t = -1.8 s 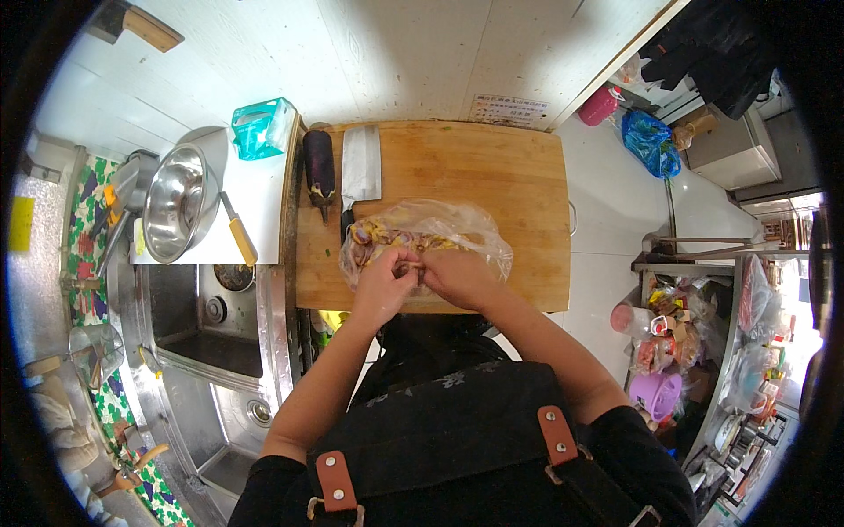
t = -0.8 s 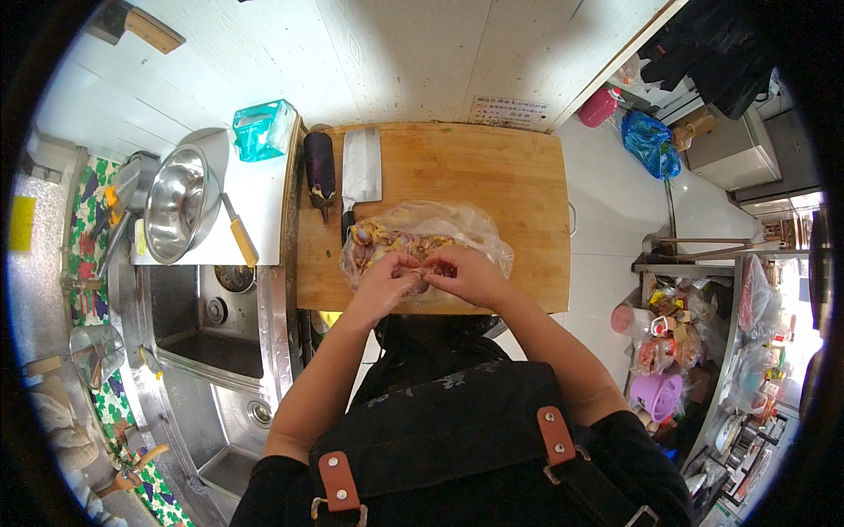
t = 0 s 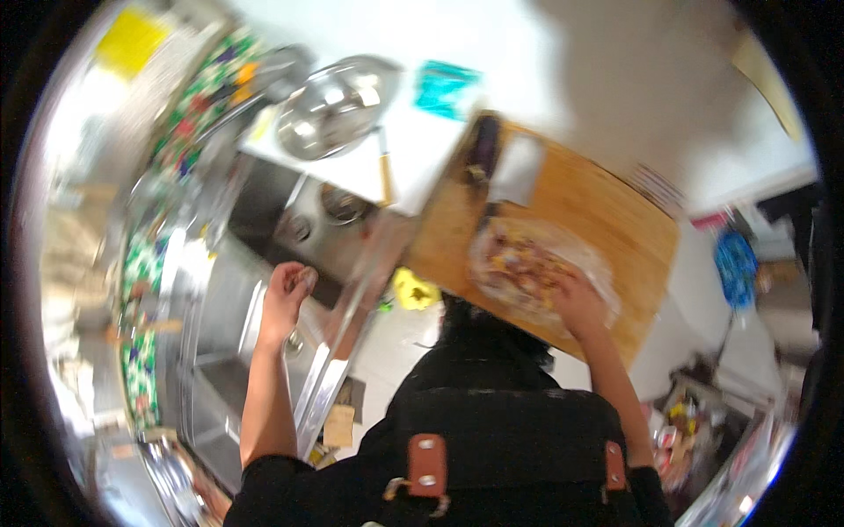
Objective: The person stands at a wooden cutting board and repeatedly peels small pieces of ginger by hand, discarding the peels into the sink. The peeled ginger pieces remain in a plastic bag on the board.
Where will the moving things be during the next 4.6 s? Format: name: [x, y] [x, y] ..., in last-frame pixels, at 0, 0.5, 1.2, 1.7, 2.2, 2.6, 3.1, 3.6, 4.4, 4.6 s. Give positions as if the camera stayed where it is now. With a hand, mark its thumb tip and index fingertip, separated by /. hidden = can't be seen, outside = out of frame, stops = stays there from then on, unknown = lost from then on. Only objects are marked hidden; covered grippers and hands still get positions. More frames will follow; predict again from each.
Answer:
small pinkish-yellow food piece: [305, 278] [285, 314] hidden hidden hidden hidden hidden hidden hidden hidden
small pinkish-yellow food piece: hidden hidden hidden hidden [520, 261] [536, 278] [543, 277] [537, 275] [532, 278] [530, 275]
left hand: [302, 282]/[302, 272] [292, 316]/[285, 309] [494, 229]/[493, 220] [486, 241]/[492, 230] [509, 268]/[508, 257] [527, 274]/[531, 265] [532, 278]/[535, 269] [540, 278]/[538, 272] stops
right hand: [559, 288]/[555, 277] [567, 280]/[568, 272] [557, 291]/[562, 275] [560, 270]/[565, 255] [540, 284]/[537, 257] [551, 283]/[544, 269] [539, 287]/[544, 267] [549, 278]/[547, 270] [543, 280]/[545, 261] [538, 283]/[540, 266]

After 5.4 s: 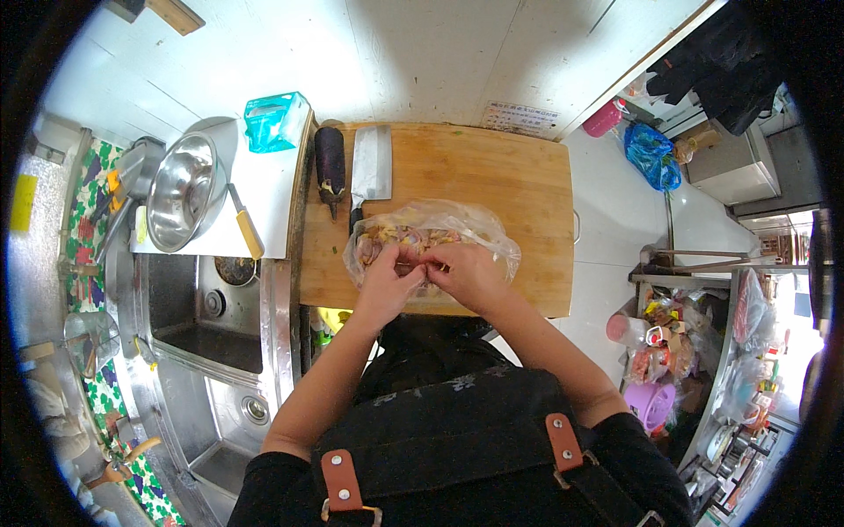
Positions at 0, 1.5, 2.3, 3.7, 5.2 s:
small pinkish-yellow food piece: [413, 269] [426, 259] [430, 258] [412, 265] [412, 266]
left hand: [422, 268]/[415, 260] [429, 261]/[421, 238] [434, 257]/[424, 242] [422, 273]/[411, 250] [420, 272]/[410, 251]
right hand: [429, 270]/[426, 260] [462, 257]/[459, 249] [459, 253]/[459, 243] [434, 262]/[437, 255] [426, 270]/[431, 264]

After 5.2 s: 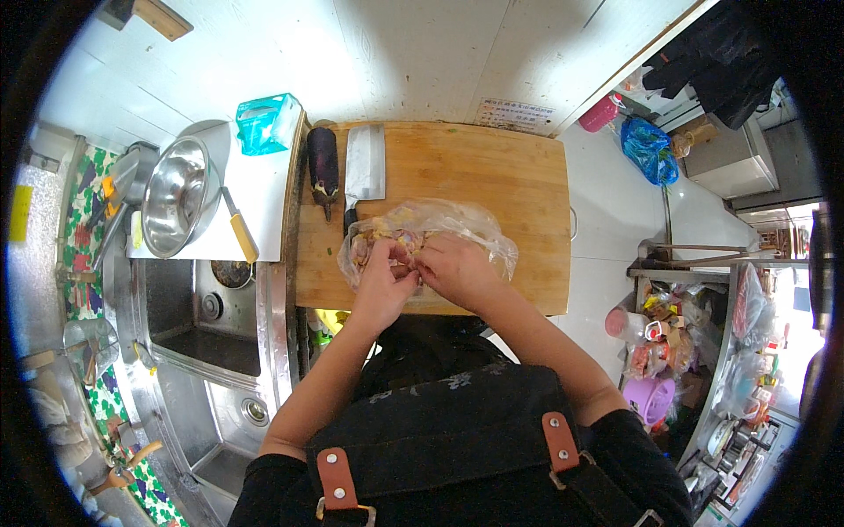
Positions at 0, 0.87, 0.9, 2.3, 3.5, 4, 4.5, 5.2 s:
left hand: [415, 273]/[404, 251] [410, 277]/[398, 253] [410, 277]/[398, 253] [399, 263]/[394, 250] [420, 263]/[413, 249] [413, 264]/[409, 254] [416, 270]/[411, 259] [409, 273]/[407, 262]
right hand: [421, 270]/[426, 264] [420, 271]/[417, 261] [420, 272]/[417, 262] [435, 259]/[434, 241] [437, 256]/[440, 253] [439, 263]/[428, 243] [434, 258]/[433, 249] [423, 275]/[424, 256]

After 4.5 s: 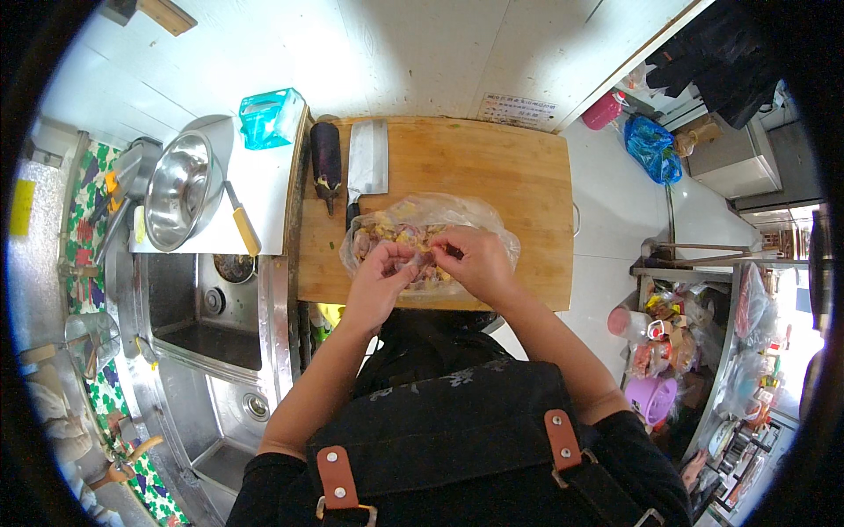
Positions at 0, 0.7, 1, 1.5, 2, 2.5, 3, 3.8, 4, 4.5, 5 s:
small pinkish-yellow food piece: [418, 260] [411, 262] [411, 262] [413, 261] [411, 262] [411, 260] [402, 267] stops
right hand: [436, 252]/[436, 243] [425, 268]/[426, 249] [430, 259]/[431, 249] [440, 253]/[435, 249] [435, 257]/[434, 252] [439, 247]/[434, 255] [431, 259]/[433, 258] [435, 250]/[433, 254] [434, 252]/[429, 255] [435, 250]/[437, 253] [426, 261]/[430, 257]

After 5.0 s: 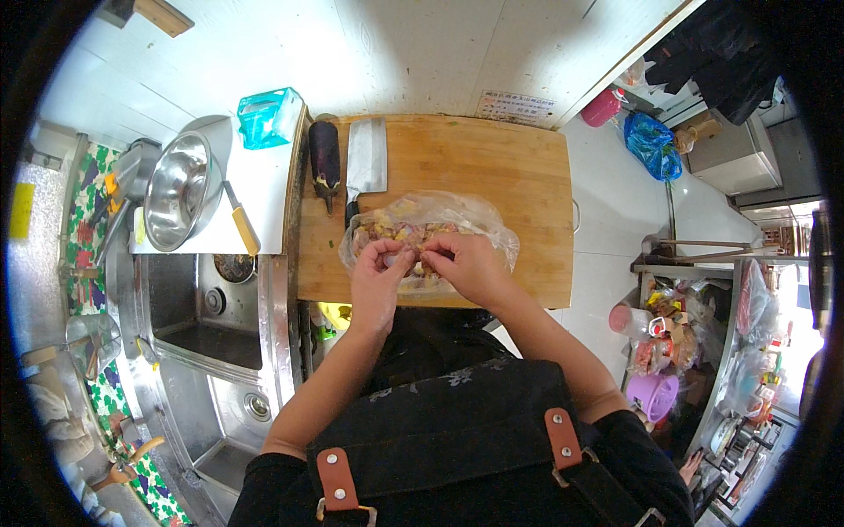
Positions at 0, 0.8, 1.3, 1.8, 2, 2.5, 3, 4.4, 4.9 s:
small pinkish-yellow food piece: [401, 258] [407, 267] [411, 268] [401, 272] [394, 269] [388, 260] [385, 269] [403, 267] [399, 270]
left hand: [409, 252]/[402, 244] [399, 254]/[399, 245] [412, 256]/[416, 238] [411, 270]/[421, 242] [399, 264]/[411, 240] [401, 265]/[397, 233] [401, 276]/[400, 254] [413, 275]/[411, 256] [408, 271]/[400, 252]
right hand: [425, 259]/[429, 255] [428, 264]/[427, 253] [428, 260]/[433, 255] [441, 246]/[445, 243] [444, 240]/[448, 236] [428, 245]/[422, 249] [443, 251]/[439, 249] [430, 262]/[432, 256] [437, 255]/[440, 247]

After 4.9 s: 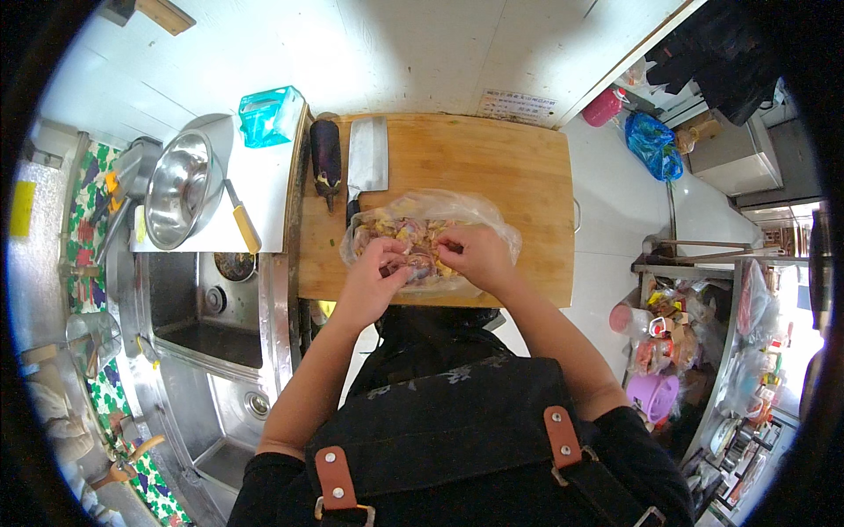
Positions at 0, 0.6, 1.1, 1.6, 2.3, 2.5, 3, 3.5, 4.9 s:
small pinkish-yellow food piece: [400, 269] [345, 289] [249, 399] hidden hidden hidden hidden hidden hidden
left hand: [409, 270]/[401, 251] [344, 289]/[341, 280] [250, 394]/[248, 393] [297, 297]/[295, 287] [422, 259]/[421, 239] [426, 268]/[424, 255] [407, 263]/[407, 255] [412, 262]/[403, 241] [416, 274]/[420, 237]
right hand: [438, 253]/[441, 246] [448, 252]/[446, 245] [471, 242]/[467, 232] [462, 246]/[461, 241] [438, 257]/[435, 244] [436, 256]/[436, 252] [437, 238]/[434, 239] [422, 261]/[424, 272] [434, 269]/[439, 270]

